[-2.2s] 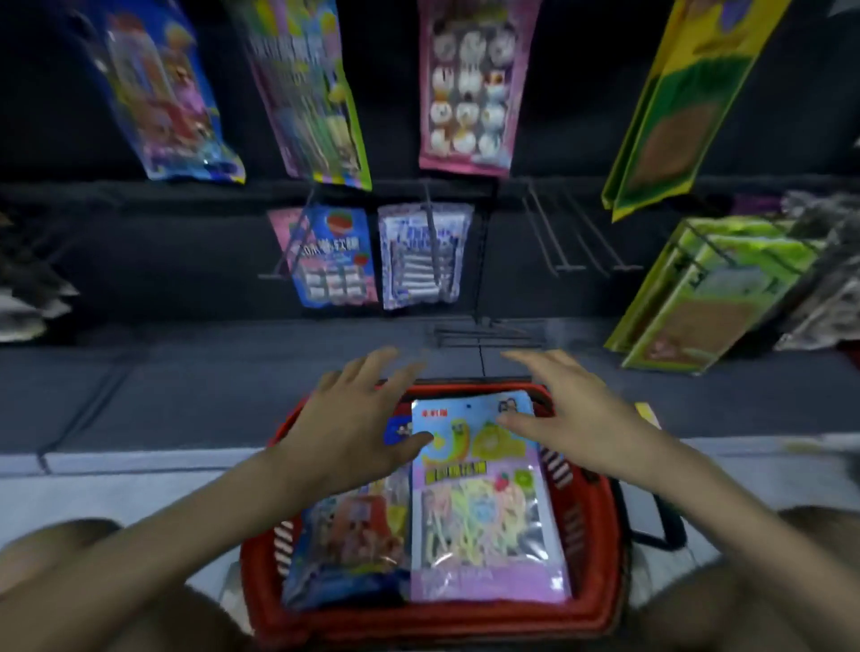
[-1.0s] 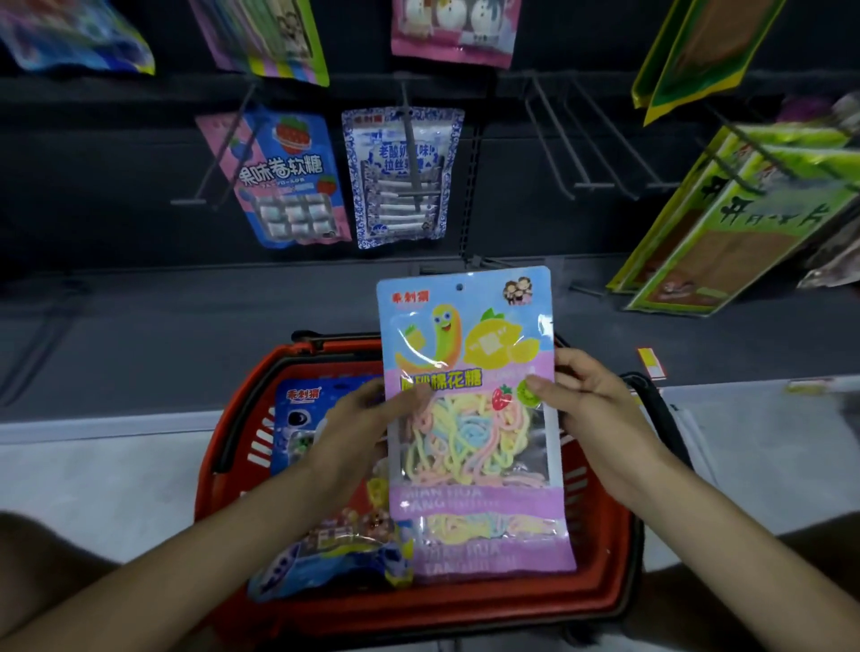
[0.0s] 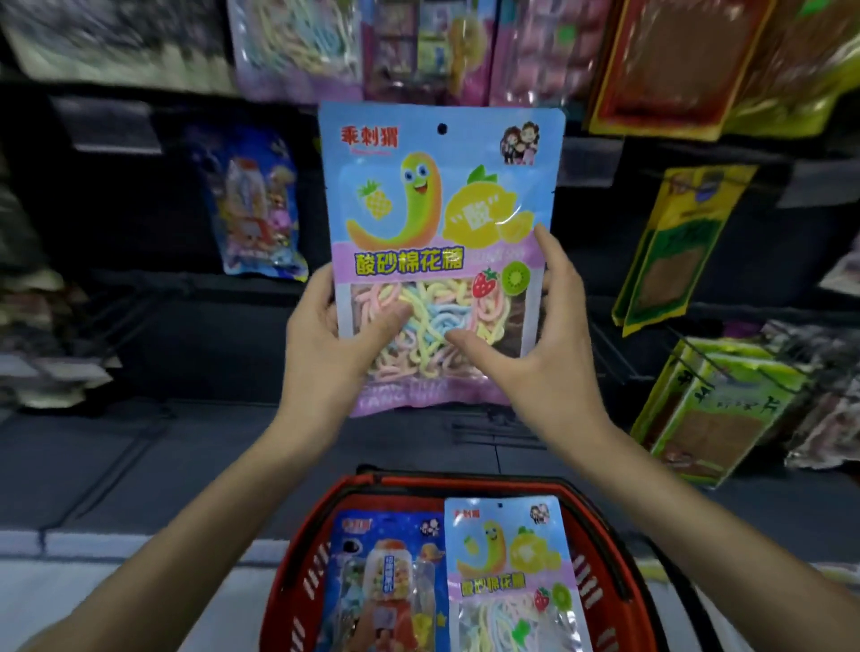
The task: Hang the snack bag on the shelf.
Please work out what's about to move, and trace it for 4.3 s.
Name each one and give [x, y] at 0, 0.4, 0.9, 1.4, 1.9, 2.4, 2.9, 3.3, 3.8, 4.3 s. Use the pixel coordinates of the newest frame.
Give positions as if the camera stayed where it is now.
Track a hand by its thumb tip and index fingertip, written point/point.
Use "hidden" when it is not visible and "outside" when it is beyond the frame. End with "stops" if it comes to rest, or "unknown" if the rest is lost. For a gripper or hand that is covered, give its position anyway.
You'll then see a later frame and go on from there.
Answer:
blue and pink marshmallow bag: [438, 262] [355, 12] outside outside outside outside outside outside outside outside
left hand: [403, 312]/[378, 273] [337, 87]/[277, 12] outside outside outside outside outside outside outside [295, 4]/outside
right hand: [456, 331]/[540, 232] [383, 124]/outside outside outside outside outside outside outside outside [311, 39]/outside

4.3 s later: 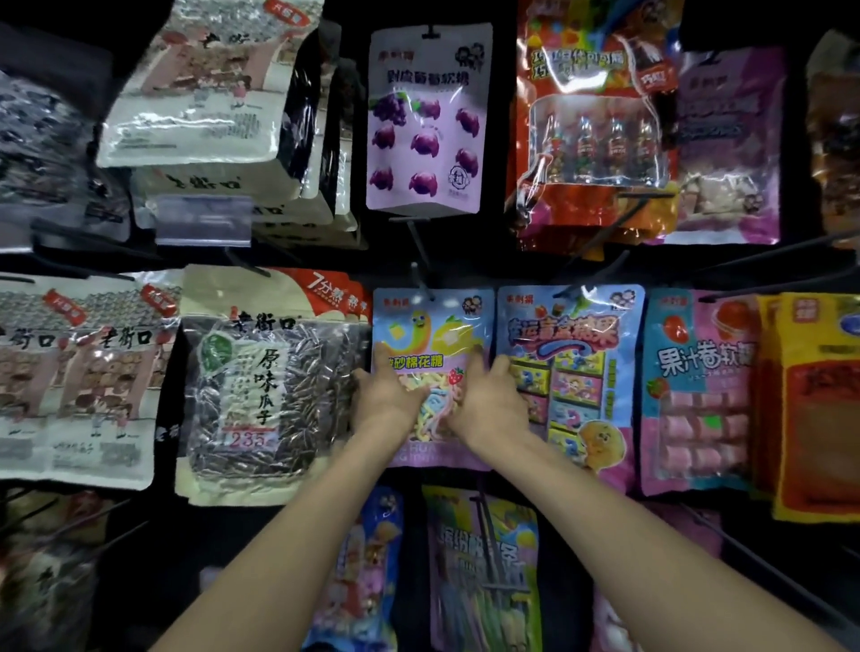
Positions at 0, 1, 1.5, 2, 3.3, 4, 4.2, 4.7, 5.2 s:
left hand: [429, 390]/[378, 343] [412, 458]/[402, 390] [467, 536]/[450, 435] outside outside outside outside outside outside
right hand: [443, 420]/[478, 350] [447, 450]/[451, 398] [494, 545]/[502, 409] outside outside outside outside outside outside

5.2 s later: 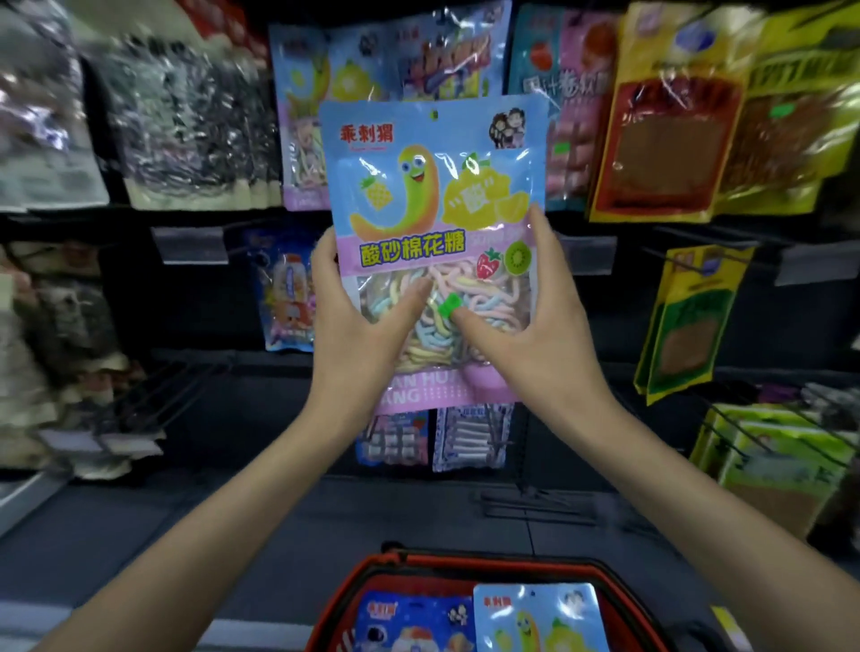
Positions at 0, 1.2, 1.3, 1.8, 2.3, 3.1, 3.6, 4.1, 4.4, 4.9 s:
blue and pink marshmallow bag: [435, 250] [220, 5] [219, 4] [217, 9] [244, 45] [318, 109] [324, 114] [323, 111] [313, 93] [320, 89]
left hand: [424, 282]/[358, 231] [241, 65]/[198, 15] [238, 65]/[195, 17] [227, 18]/outside [259, 62]/outside [317, 121]/[267, 71] [319, 139]/[284, 81] [327, 172]/[308, 103] [326, 173]/[318, 111] [394, 300]/[383, 225]
right hand: [459, 308]/[536, 207] [256, 80]/outside [252, 79]/outside [255, 77]/outside [273, 99]/[345, 13] [355, 158]/[377, 79] [361, 163]/[378, 87] [363, 167]/[368, 123] [352, 160]/[362, 127] [414, 323]/[426, 205]

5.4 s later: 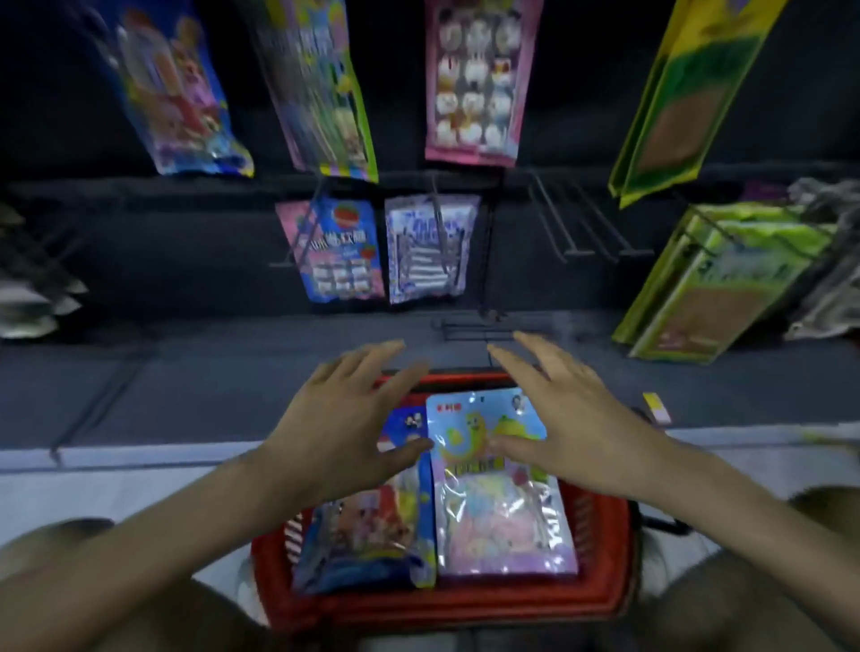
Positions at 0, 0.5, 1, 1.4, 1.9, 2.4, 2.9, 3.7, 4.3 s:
blue and pink marshmallow bag: [497, 481] [497, 476] [499, 469] [492, 413] [471, 349] [442, 243] outside hidden hidden
left hand: [429, 440]/[420, 363] [460, 474]/[437, 415] [457, 442]/[442, 418] [449, 399]/[450, 397] [455, 400]/[453, 395] [429, 297]/[394, 249] outside unknown
right hand: [480, 442]/[491, 337] [521, 473]/[536, 438] [516, 465]/[518, 457] [526, 411]/[521, 400] [502, 389]/[550, 314] [472, 323]/[544, 205] [328, 12]/outside unknown

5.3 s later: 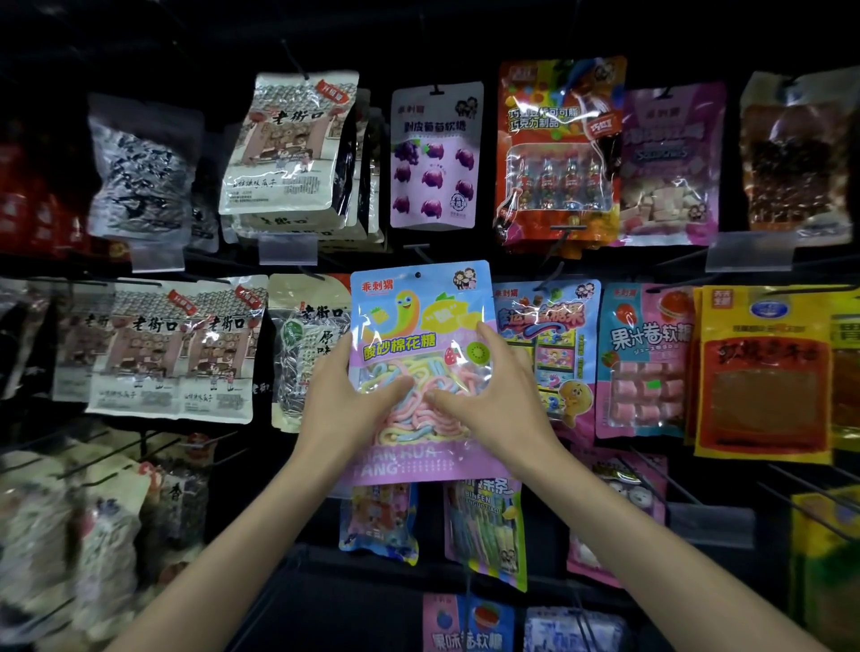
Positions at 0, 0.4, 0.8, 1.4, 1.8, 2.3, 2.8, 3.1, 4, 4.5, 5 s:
blue and pink marshmallow bag: [423, 366] [426, 363] [427, 369] [434, 360] [438, 356] [438, 354] [436, 354] [439, 354] [518, 508] stops
left hand: [415, 374]/[385, 337] [411, 371]/[394, 342] [419, 372]/[397, 345] [426, 372]/[388, 340] [438, 377]/[396, 320] [424, 387]/[405, 334] [418, 413]/[424, 354] [433, 415]/[430, 359] outside outside outside
right hand: [427, 389]/[479, 317] [429, 383]/[482, 314] [428, 385]/[481, 322] [443, 392]/[475, 328] [449, 391]/[476, 324] [446, 393]/[476, 328] [464, 392]/[468, 342] [471, 414]/[472, 363] outside outside outside

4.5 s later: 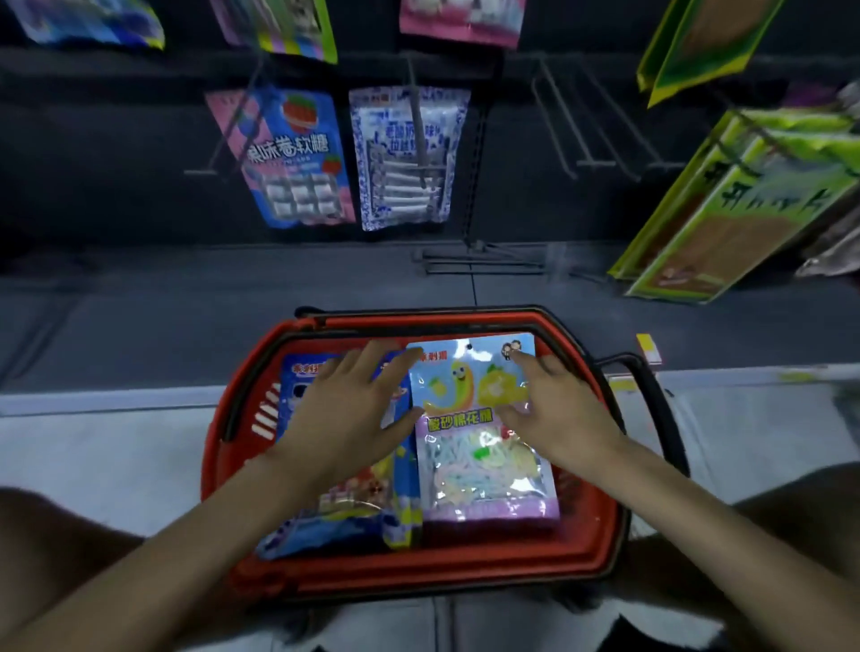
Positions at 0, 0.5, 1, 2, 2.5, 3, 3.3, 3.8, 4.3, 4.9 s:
blue and pink marshmallow bag: [481, 428] [480, 424] [482, 395] outside hidden hidden hidden hidden hidden hidden
left hand: [419, 407]/[409, 354] [423, 427]/[419, 377] [432, 366]/[395, 340] [281, 117]/[225, 46] unknown
right hand: [495, 406]/[511, 345] [506, 434]/[523, 412] [503, 378]/[515, 366] [388, 178]/outside unknown

